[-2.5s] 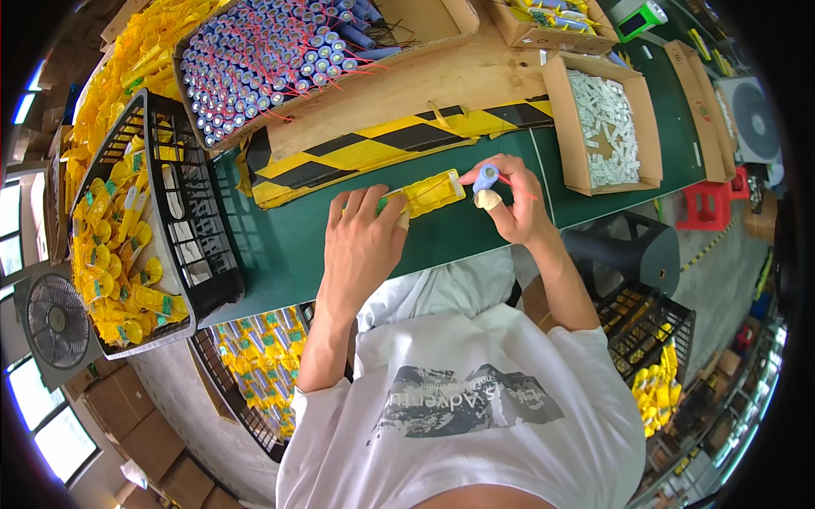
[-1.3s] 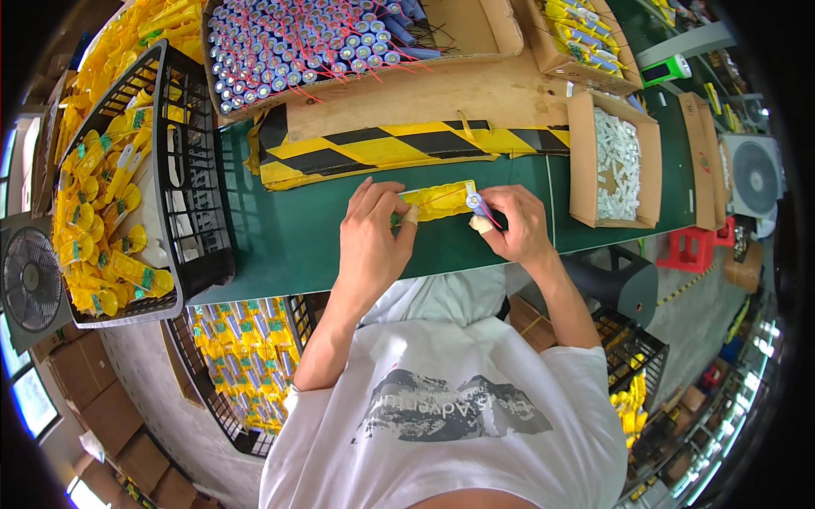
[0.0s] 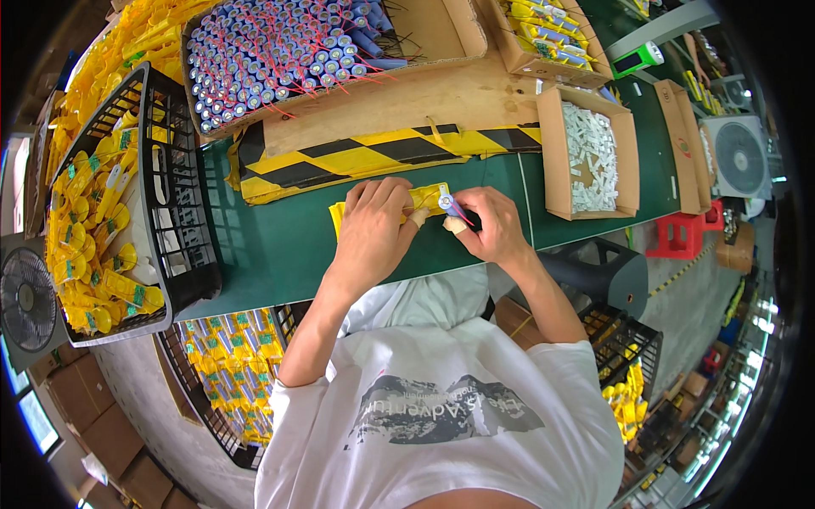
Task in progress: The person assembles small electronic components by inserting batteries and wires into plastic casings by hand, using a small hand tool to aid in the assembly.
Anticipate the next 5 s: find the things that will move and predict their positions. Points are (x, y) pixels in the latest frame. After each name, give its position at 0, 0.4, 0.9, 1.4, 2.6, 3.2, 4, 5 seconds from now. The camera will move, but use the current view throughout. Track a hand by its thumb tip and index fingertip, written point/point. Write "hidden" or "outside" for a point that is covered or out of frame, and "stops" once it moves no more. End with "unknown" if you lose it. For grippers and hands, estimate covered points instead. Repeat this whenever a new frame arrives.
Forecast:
yellow plastic casing: (390, 209) (390, 207) (393, 206) (388, 210) (392, 207) (388, 224) (269, 419) (248, 413)
blue battery with wires: (453, 209) (453, 208) (452, 208) (436, 195) (407, 203) (403, 214) (269, 419) (248, 409)
left hand: (419, 211)/(404, 209) (420, 202)/(411, 197) (385, 209)/(375, 209) (385, 214)/(376, 215) (386, 220)/(382, 203) (388, 244)/(392, 219) (281, 427)/(262, 419) (252, 413)/(253, 423)
right hand: (445, 220)/(459, 201) (444, 220)/(459, 201) (445, 220)/(459, 203) (440, 205)/(445, 185) (419, 216)/(410, 194) (467, 198)/(465, 174) (401, 187)/(393, 173) (402, 196)/(391, 182)

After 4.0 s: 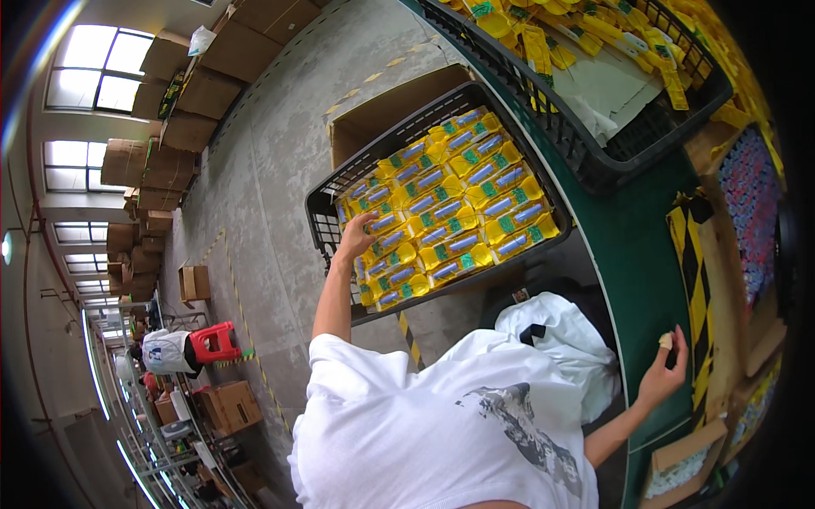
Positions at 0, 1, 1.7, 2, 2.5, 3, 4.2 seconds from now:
yellow plastic casing: (381, 224) (373, 196) (356, 193) hidden hidden hidden hidden
blue battery with wires: (381, 224) (377, 195) (362, 195) hidden hidden hidden hidden
yellow plastic casing: hidden hidden (545, 63) (545, 63) (516, 54) (686, 284) (672, 349)
left hand: (376, 239)/(378, 215) (377, 201)/(360, 202) (370, 197)/(355, 207) (412, 32)/(409, 33) (530, 56)/(531, 18) (668, 280)/(704, 277) (666, 370)/(677, 368)
right hand: (672, 339)/(678, 327) (667, 341)/(675, 329) (661, 332)/(670, 324) (659, 338)/(668, 330) (660, 329)/(667, 324) (751, 327)/(756, 321) (684, 455)/(700, 436)

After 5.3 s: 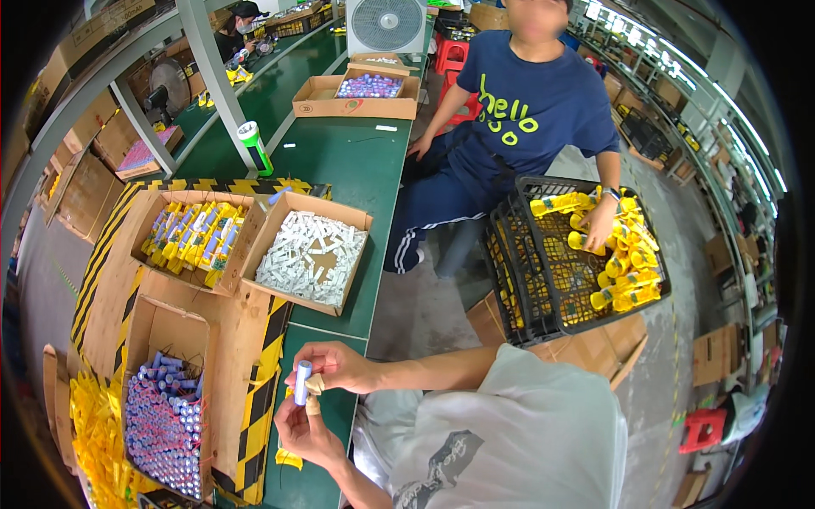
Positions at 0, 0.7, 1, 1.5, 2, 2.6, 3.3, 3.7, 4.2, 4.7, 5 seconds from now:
yellow plastic casing: (292, 445) (292, 445) (292, 445) (292, 445) (292, 445) (292, 445) (292, 445) (292, 445) (292, 445) (295, 430) (295, 429)
blue battery with wires: (302, 383) (295, 387) (294, 386) (290, 378) (303, 365) (308, 372) (314, 376) (345, 352) (336, 386) (325, 357) (294, 387)
left hand: (307, 397)/(293, 396) (307, 396)/(294, 395) (303, 393)/(292, 394) (298, 381)/(294, 373) (323, 382)/(313, 366) (310, 387)/(315, 377) (311, 392)/(305, 378) (355, 373)/(337, 362) (347, 403)/(327, 400) (311, 411)/(299, 411) (304, 410)/(300, 413)
right hand: (309, 387)/(295, 371) (296, 384)/(278, 372) (295, 386)/(281, 377) (435, 302)/(435, 282) (745, 234)/(760, 249) (729, 218)/(733, 231) (730, 198)/(731, 207) (605, 202)/(594, 202) (344, 395)/(330, 381) (332, 366)/(313, 348) (305, 393)/(285, 384)

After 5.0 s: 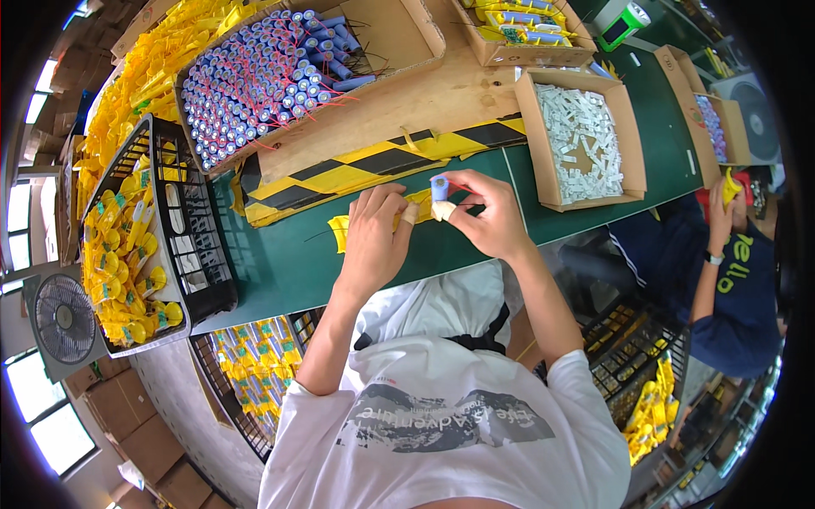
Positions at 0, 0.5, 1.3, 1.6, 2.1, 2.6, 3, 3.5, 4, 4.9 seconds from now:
blue battery with wires: (441, 191) (413, 207) (401, 217) (402, 217) (399, 215) (396, 216) (408, 212) (410, 214) (413, 214) (415, 205)
small white plastic piece: hidden hidden hidden hidden hidden hidden (583, 145) (498, 201) (444, 212) (444, 194)
left hand: (414, 213)/(406, 209) (382, 220)/(374, 218) (381, 227)/(375, 221) (378, 230)/(372, 224) (380, 228)/(376, 224) (373, 235)/(369, 221) (405, 225)/(406, 206) (409, 223)/(407, 207) (409, 225)/(409, 210) (412, 217)/(409, 205)
right hand: (440, 208)/(437, 178) (418, 220)/(408, 198) (420, 224)/(401, 207) (419, 228)/(402, 209) (413, 224)/(404, 205) (480, 173)/(477, 149) (587, 153)/(585, 146) (503, 205)/(493, 189) (455, 224)/(447, 215) (449, 211)/(447, 198)

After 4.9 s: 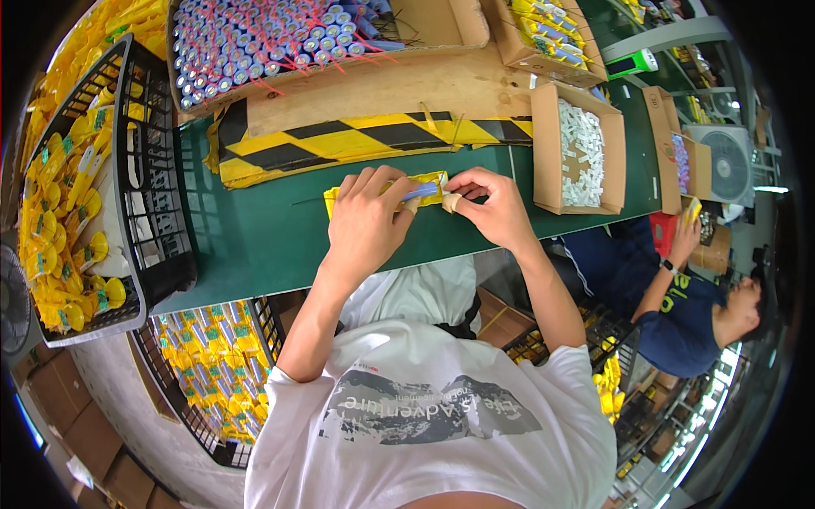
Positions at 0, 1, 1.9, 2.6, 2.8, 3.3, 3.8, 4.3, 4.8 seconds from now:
yellow plastic casing: (386, 193) (395, 192) (387, 196) (384, 201) (381, 202) (391, 204) (377, 197) (377, 212) (379, 211)
blue battery with wires: (418, 191) (414, 194) (392, 193) (389, 197) (386, 200) (398, 206) (386, 197) (396, 214) (405, 214)
left hand: (412, 203)/(412, 190) (408, 204)/(412, 189) (391, 201)/(388, 189) (390, 203)/(388, 185) (392, 208)/(387, 191) (406, 220)/(403, 200) (396, 206)/(388, 189) (402, 223)/(405, 207) (410, 227)/(414, 203)
right hand: (446, 201)/(445, 188) (447, 203)/(445, 180) (425, 208)/(417, 187) (401, 208)/(404, 189) (400, 213)/(398, 190) (404, 222)/(397, 198) (409, 207)/(407, 188) (420, 231)/(412, 211) (434, 223)/(430, 204)

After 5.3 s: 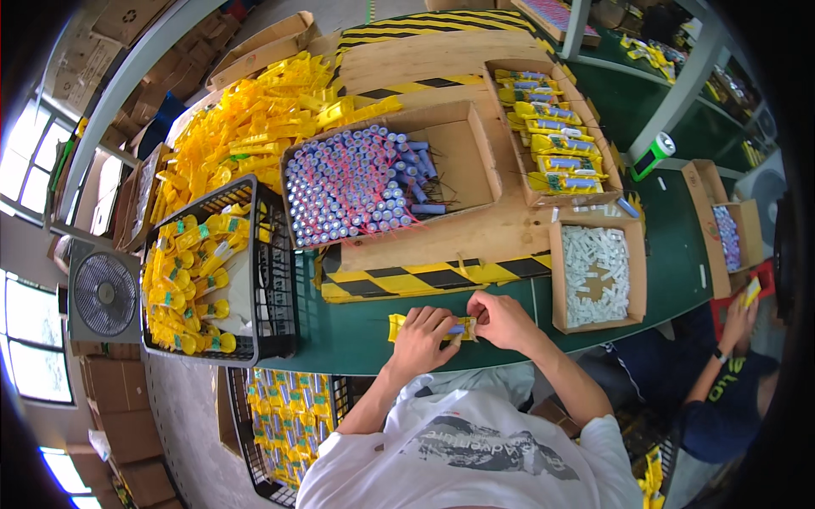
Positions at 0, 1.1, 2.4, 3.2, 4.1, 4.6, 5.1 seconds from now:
yellow plastic casing: (433, 328) (409, 335) (422, 324) (425, 322) (432, 321) stops
blue battery with wires: (451, 330) (428, 333) (442, 318) (449, 316) (457, 319) (455, 327) (456, 329)
left hand: (455, 342)/(454, 324) (442, 337)/(445, 325) (450, 323)/(450, 310) (450, 331)/(454, 307) (458, 331)/(461, 305) (449, 338)/(464, 305) (450, 338)/(470, 305)
right hand: (471, 328)/(471, 313) (450, 345)/(451, 332) (472, 341)/(465, 321) (473, 336)/(465, 308) (481, 329)/(474, 317) (481, 339)/(477, 329) (482, 343)/(480, 330)

